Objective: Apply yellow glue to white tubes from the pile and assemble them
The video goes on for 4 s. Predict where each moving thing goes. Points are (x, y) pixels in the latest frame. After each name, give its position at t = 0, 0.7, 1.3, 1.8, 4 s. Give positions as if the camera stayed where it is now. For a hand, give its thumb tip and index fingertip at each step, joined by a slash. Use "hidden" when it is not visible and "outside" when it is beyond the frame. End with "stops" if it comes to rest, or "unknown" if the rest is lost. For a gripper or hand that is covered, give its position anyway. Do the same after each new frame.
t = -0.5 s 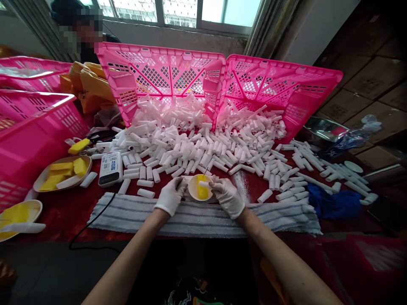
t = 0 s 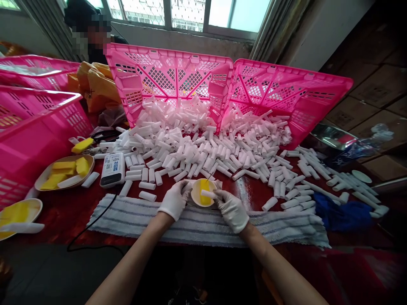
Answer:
white plastic tube: (209, 194) (208, 202) (221, 216) (219, 233) hidden
short white tube cap: (189, 184) (188, 188) (204, 220) (207, 233) hidden
white plastic tube: (270, 203) (270, 203) (270, 203) (270, 203) (222, 183)
short white tube cap: (148, 196) (148, 196) (148, 196) (148, 196) (174, 191)
left hand: (190, 188)/(187, 181) (192, 190)/(190, 184) (209, 220)/(208, 218) (210, 216)/(207, 235) (181, 186)/(180, 182)
right hand: (215, 196)/(212, 192) (213, 204)/(213, 202) (227, 208)/(226, 213) unknown

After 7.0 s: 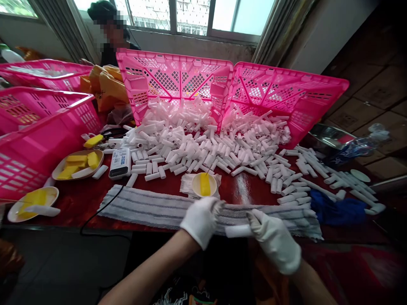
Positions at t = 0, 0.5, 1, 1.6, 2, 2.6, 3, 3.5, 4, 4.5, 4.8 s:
white plastic tube: hidden hidden (219, 185) (209, 183) (209, 186) (210, 192) (216, 196) (218, 203) (222, 202) (213, 217) (214, 218)
short white tube cap: hidden hidden (185, 177) (190, 176) (190, 176) (179, 179) (195, 203) (202, 203) (193, 213) (202, 218) (206, 217)
left hand: (217, 200)/(218, 203) (182, 173)/(180, 170) (187, 178)/(184, 171) (192, 177)/(190, 171) (192, 177)/(190, 171) (185, 181)/(182, 175) (200, 206)/(205, 193) (205, 219)/(208, 201) (203, 217)/(202, 204) (205, 206)/(201, 219) (208, 204)/(204, 216)
right hand: (246, 217)/(248, 228) (249, 169)/(252, 172) (223, 185)/(221, 182) (212, 184)/(212, 182) (213, 188)/(212, 183) (213, 192)/(216, 192) (227, 190)/(227, 195) (225, 195)/(227, 205) (233, 195)/(231, 198) (220, 209)/(222, 212) (221, 206)/(223, 217)

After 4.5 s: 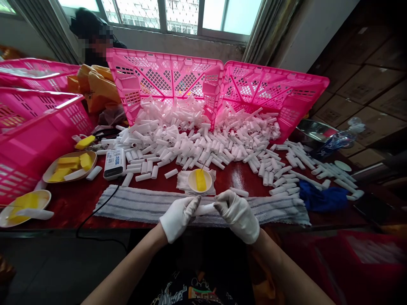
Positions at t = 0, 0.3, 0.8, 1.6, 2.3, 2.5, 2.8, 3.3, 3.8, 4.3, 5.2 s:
white plastic tube: (209, 208) (210, 209) (225, 221) hidden hidden hidden hidden hidden hidden hidden hidden
short white tube cap: (198, 210) (202, 209) (219, 221) hidden hidden hidden hidden hidden hidden hidden hidden
white plastic tube: (239, 192) (239, 192) (239, 192) (217, 180) (204, 179) (205, 180) (206, 183) (205, 185) (214, 192) (218, 199) (238, 227)
short white tube cap: (171, 173) (171, 173) (171, 173) (173, 173) (184, 174) (185, 174) (185, 174) (185, 174) (195, 193) (202, 200) (231, 225)
left hand: (201, 198)/(197, 211) (203, 196)/(200, 208) (222, 209)/(223, 220) (180, 172)/(176, 170) (185, 178)/(185, 172) (185, 178)/(185, 173) (185, 178)/(184, 172) (185, 179)/(184, 173) (200, 194)/(196, 187) (208, 198)/(208, 200) (228, 206)/(229, 225)
right hand: (215, 200)/(217, 203) (216, 198)/(218, 209) (232, 210)/(232, 222) (225, 181)/(221, 176) (209, 180)/(207, 177) (208, 183)/(207, 178) (208, 185)/(208, 180) (206, 187)/(207, 185) (223, 184)/(220, 189) (223, 190)/(222, 195) (249, 213)/(245, 224)

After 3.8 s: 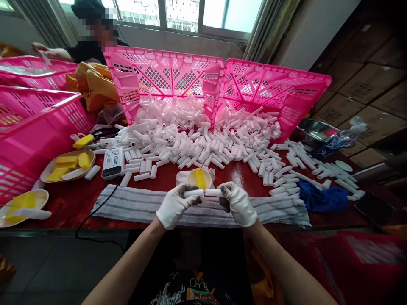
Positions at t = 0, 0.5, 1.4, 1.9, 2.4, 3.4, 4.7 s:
white plastic tube: (214, 192) (217, 199) (238, 228) (239, 229) (248, 234) hidden hidden
short white tube cap: (194, 193) (202, 201) (232, 226) (233, 227) (242, 233) hidden hidden
white plastic tube: hidden hidden hidden hidden hidden (256, 190) (204, 176)
left hand: (199, 194)/(195, 187) (207, 199)/(208, 201) (228, 207)/(229, 226) (231, 209)/(231, 229) (246, 214)/(240, 238) (161, 170)/(152, 165) (186, 174)/(186, 169)
right hand: (222, 185)/(220, 190) (223, 191)/(222, 195) (249, 215)/(245, 226) (250, 219)/(246, 231) (255, 232)/(258, 237) (241, 174)/(241, 173) (207, 177)/(205, 172)

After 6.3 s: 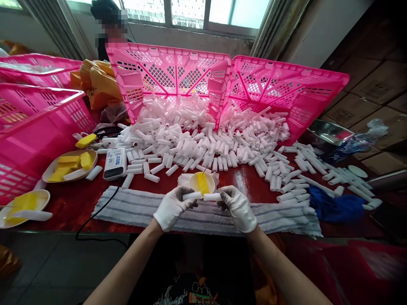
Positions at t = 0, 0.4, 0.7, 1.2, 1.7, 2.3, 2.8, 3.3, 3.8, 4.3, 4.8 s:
white plastic tube: (212, 197) (215, 208) (218, 220) hidden hidden hidden hidden hidden hidden hidden hidden
short white tube cap: (193, 196) (201, 207) (211, 219) hidden hidden hidden hidden hidden hidden hidden hidden
white plastic tube: hidden hidden hidden hidden hidden (221, 180) (208, 184) (207, 188) (206, 194) (216, 194) (210, 219)
short white tube cap: (172, 170) (172, 170) (172, 170) (172, 170) (177, 170) (189, 175) (189, 178) (188, 178) (188, 179) (194, 193) (202, 218)
left hand: (198, 198)/(192, 192) (208, 207)/(206, 207) (211, 204)/(212, 219) (178, 170)/(173, 164) (179, 174)/(178, 168) (190, 179)/(186, 175) (191, 181)/(187, 181) (191, 181)/(187, 180) (191, 182)/(187, 179) (199, 195)/(195, 190) (206, 200)/(205, 219)
right hand: (221, 192)/(218, 192) (219, 203)/(220, 206) (222, 210)/(221, 220) (240, 186)/(242, 192) (201, 164)/(211, 169) (224, 179)/(223, 180) (211, 187)/(210, 182) (213, 189)/(211, 183) (211, 196)/(209, 192) (224, 191)/(224, 190) (213, 215)/(222, 222)

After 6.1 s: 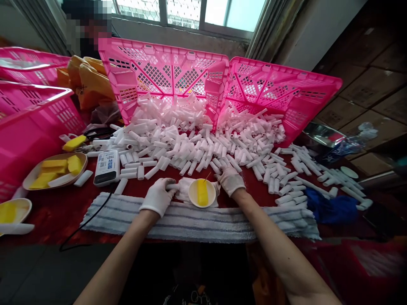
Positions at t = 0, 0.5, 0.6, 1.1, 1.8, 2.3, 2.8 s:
white plastic tube: (223, 166) (223, 167) (223, 178) (208, 190) (207, 198) (212, 203) (220, 212)
short white tube cap: (172, 186) (176, 182) (183, 183) (188, 184) (188, 183) (181, 182) (204, 214)
left hand: (176, 187)/(175, 181) (180, 182)/(177, 176) (186, 183)/(184, 178) (189, 186)/(187, 179) (189, 186)/(187, 179) (186, 184)/(182, 178) (208, 218)/(207, 209)
right hand: (216, 173)/(220, 173) (223, 170)/(222, 168) (227, 178)/(223, 174) (211, 194)/(210, 187) (210, 201)/(209, 193) (215, 204)/(218, 200) (224, 202)/(225, 207)

